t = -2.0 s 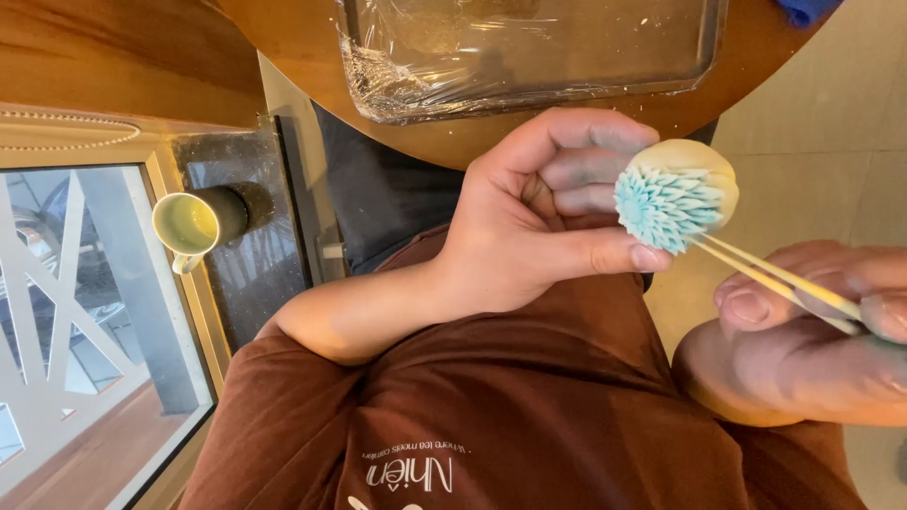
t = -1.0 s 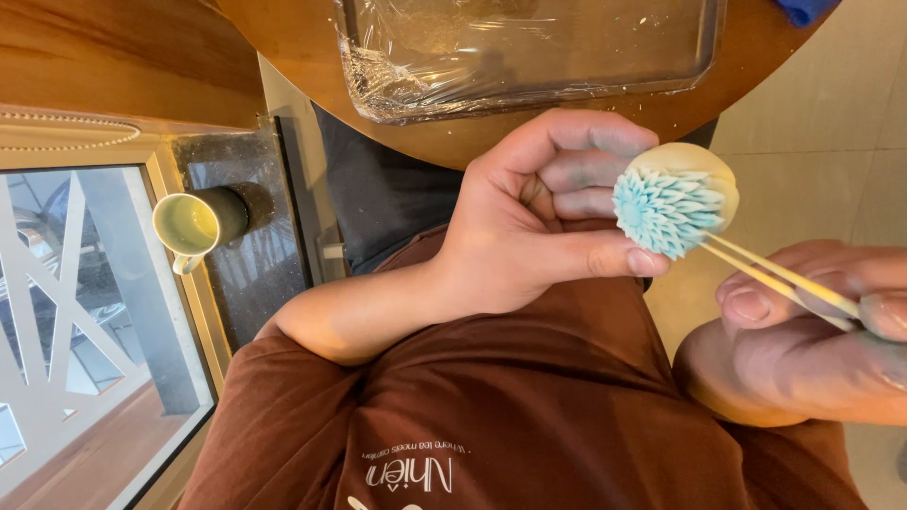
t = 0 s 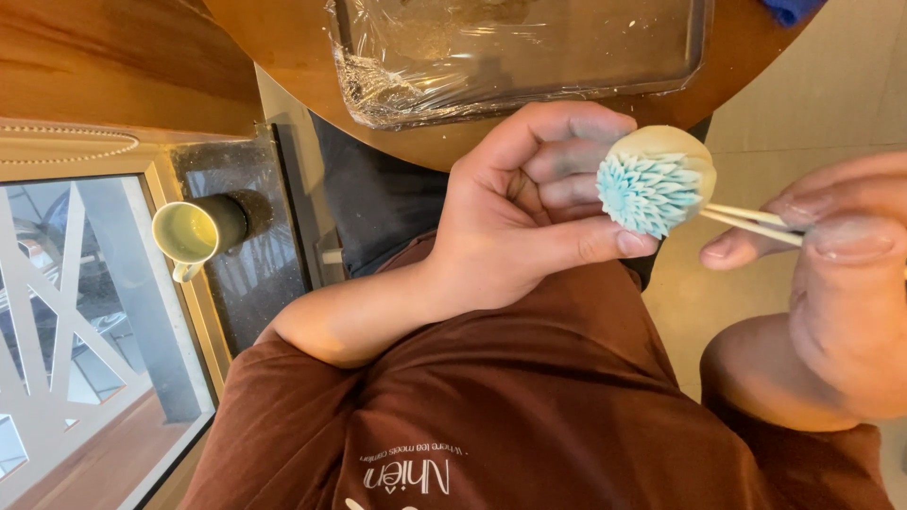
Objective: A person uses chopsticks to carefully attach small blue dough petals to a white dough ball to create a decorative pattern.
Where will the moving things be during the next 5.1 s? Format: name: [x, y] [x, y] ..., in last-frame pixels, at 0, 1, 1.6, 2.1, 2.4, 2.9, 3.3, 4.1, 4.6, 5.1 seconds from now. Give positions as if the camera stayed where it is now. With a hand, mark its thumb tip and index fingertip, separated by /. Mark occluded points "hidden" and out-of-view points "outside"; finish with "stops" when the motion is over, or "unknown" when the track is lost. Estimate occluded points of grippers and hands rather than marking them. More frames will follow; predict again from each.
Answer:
white dough ball with blue petals: [656, 180] [639, 158] [640, 164] [643, 168] [645, 177] [653, 191] [657, 203] [660, 222] [661, 229] [657, 220]
pair of wooden chopsticks: [772, 225] [784, 240] [772, 240] [770, 238] [773, 248] [778, 265] [787, 277] [785, 295] stops
left hand: [621, 238]/[605, 153] [614, 221]/[585, 140] [617, 220]/[588, 130] [617, 227]/[591, 134] [618, 235]/[591, 152] [617, 248]/[600, 160] [616, 263]/[601, 172] [614, 272]/[608, 171] [613, 276]/[609, 177] [613, 268]/[612, 167]
right hand: [842, 237]/[822, 233] [761, 244]/[851, 237] [813, 232]/[832, 226] [797, 217]/[838, 221] [758, 238]/[840, 229] [727, 273]/[842, 250] [733, 270]/[845, 268] [743, 288]/[854, 280] [751, 302]/[854, 291] [748, 310]/[846, 291]

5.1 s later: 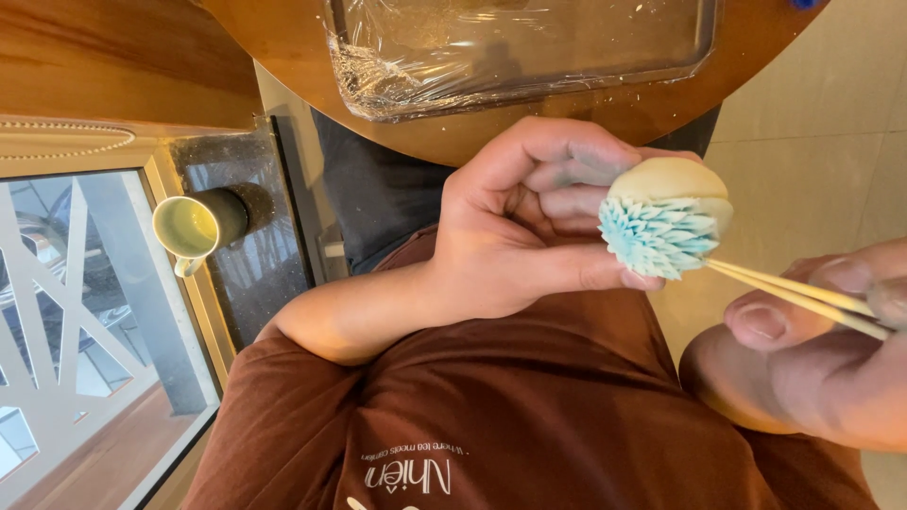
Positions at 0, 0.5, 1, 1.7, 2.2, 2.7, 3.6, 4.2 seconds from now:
white dough ball with blue petals: [665, 217] [662, 207] [658, 193] [618, 87] [604, 35] [596, 83] [646, 183] [650, 184]
pair of wooden chopsticks: [801, 295] [808, 292] [833, 280] outside hidden hidden [779, 293] [776, 290]
left hand: [618, 266]/[618, 160] [623, 260]/[614, 164] [621, 254]/[606, 155] [597, 151]/[579, 60] [586, 96]/[573, 17] [574, 149]/[552, 80] [613, 251]/[592, 166] [615, 252]/[593, 168]
right hand: [759, 309]/[864, 289] [772, 308]/[885, 296] [788, 307]/outside outside outside unknown

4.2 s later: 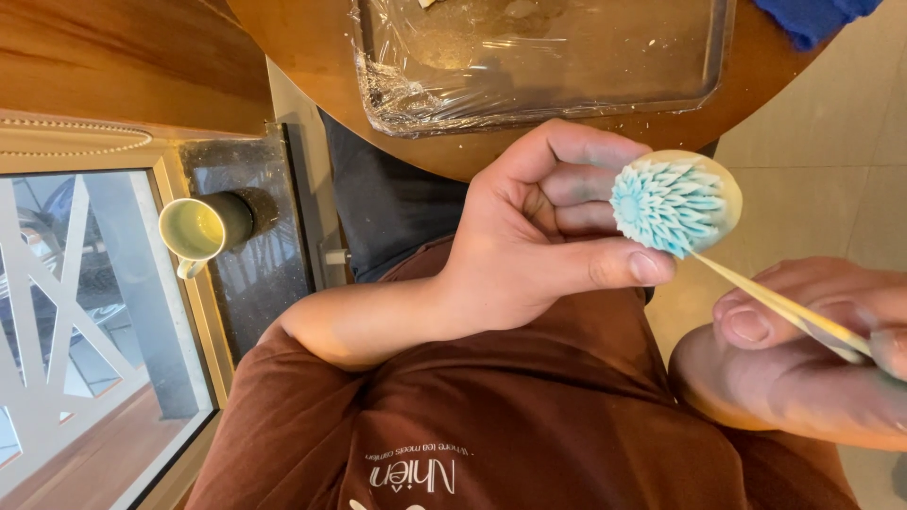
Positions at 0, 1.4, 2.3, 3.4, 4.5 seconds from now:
white dough ball with blue petals: [676, 203] [682, 216] [647, 181] [655, 185] [660, 202]
pair of wooden chopsticks: [789, 309] [801, 318] [761, 248] [782, 284] [783, 296]
left hand: [640, 265]/[620, 185] [639, 277]/[624, 193] [614, 248]/[592, 163] [626, 250]/[596, 165] [628, 265]/[602, 177]
right hand: outside/[857, 314] outside/[837, 318] [830, 331]/[818, 309] [750, 270]/[859, 285] [740, 293]/[854, 287]

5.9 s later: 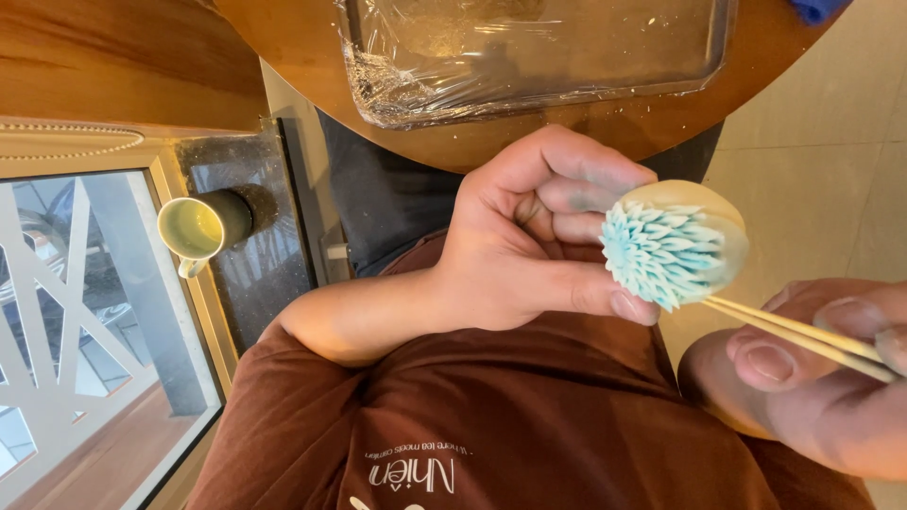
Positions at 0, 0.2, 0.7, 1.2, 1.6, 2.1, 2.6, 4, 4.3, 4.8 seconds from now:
white dough ball with blue petals: [675, 242] [673, 239] [671, 232] [670, 226] [664, 210] [636, 112] [616, 67] [604, 122] [620, 130] [615, 153]
pair of wooden chopsticks: [804, 336] [801, 332] [798, 322] [807, 320] [810, 312] [893, 55] [900, 7] [893, 111] [842, 166] [845, 196]
left hand: [624, 304]/[611, 206] [622, 301]/[611, 204] [621, 295]/[611, 195] [623, 287]/[604, 194] [624, 271]/[602, 179] [607, 162]/[601, 67] [587, 121]/[580, 34] [568, 166]/[571, 73] [586, 174]/[584, 91] [585, 197]/[580, 106]
right hand: [789, 355]/[888, 328] [791, 356]/[883, 327] [788, 353]/[872, 318] [795, 359]/[868, 318] [795, 354]/[870, 315] outside/[900, 112] outside outside/[880, 208] outside/[835, 227] outside/[835, 249]

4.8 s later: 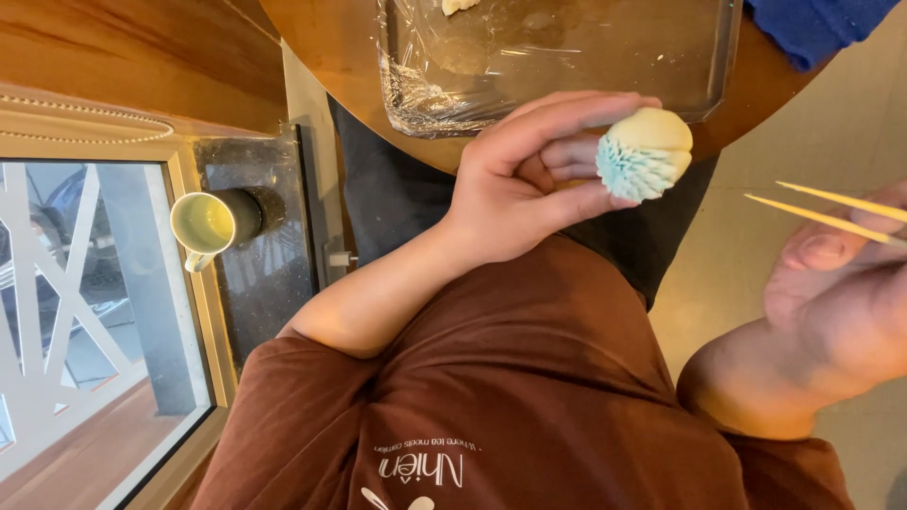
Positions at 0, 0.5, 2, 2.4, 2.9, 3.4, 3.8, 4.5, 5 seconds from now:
white dough ball with blue petals: [645, 153] [663, 213] [673, 246] [675, 250] [664, 224] [671, 210] [673, 218] stops
pair of wooden chopsticks: [842, 213] [794, 291] [779, 308] [786, 312] [827, 248] [802, 292] [785, 294] [771, 292] [770, 294]
left hand: [613, 193]/[617, 109] [624, 244]/[643, 165] [627, 266]/[667, 190] [629, 272]/[667, 199] [626, 253]/[657, 172] [633, 232]/[654, 163] [642, 238]/[668, 169] [641, 244]/[665, 180] [640, 244]/[664, 180]
right hand: [902, 269]/[833, 261] [865, 319]/[809, 324] [859, 326]/[836, 310] [892, 347]/[841, 315] outside/[875, 302] [862, 339]/[855, 306] [813, 326]/[831, 301] [777, 307]/[826, 290] [763, 299]/[827, 285]

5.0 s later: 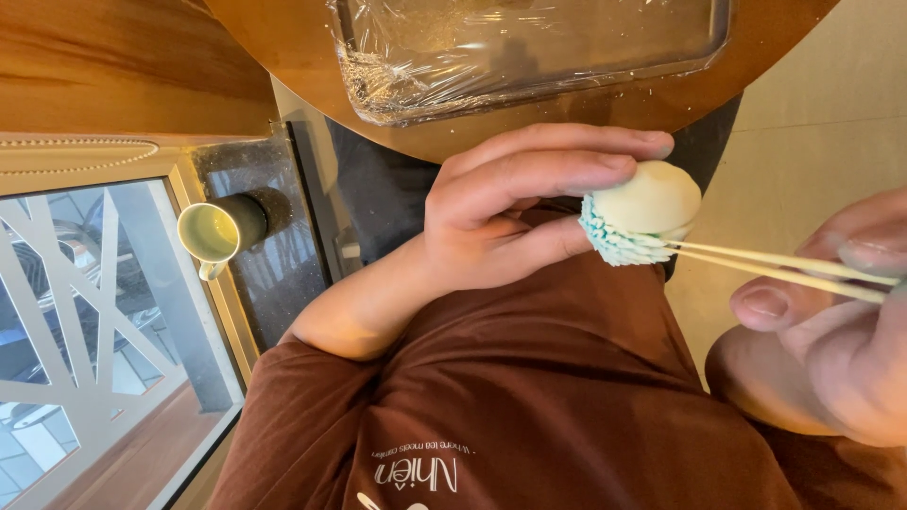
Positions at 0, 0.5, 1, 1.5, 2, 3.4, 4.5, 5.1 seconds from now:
white dough ball with blue petals: [641, 213] [639, 218] [639, 236] [640, 249] [648, 262] [653, 253] [630, 194] [630, 182]
pair of wooden chopsticks: [782, 266] [779, 267] [783, 283] [790, 292] [799, 303] [803, 298] [883, 85] outside
left hand: [609, 234]/[622, 163] [606, 240]/[621, 166] [605, 255]/[622, 182] [603, 262]/[626, 192] [602, 268]/[636, 204] [609, 270]/[639, 194] [592, 243]/[613, 124] [595, 229]/[614, 106]
right hand: [774, 273]/[849, 252] [774, 265]/[841, 262] [783, 269]/[842, 267] [801, 273]/[849, 270] [830, 276]/[871, 270] [858, 292]/[879, 283] outside outside

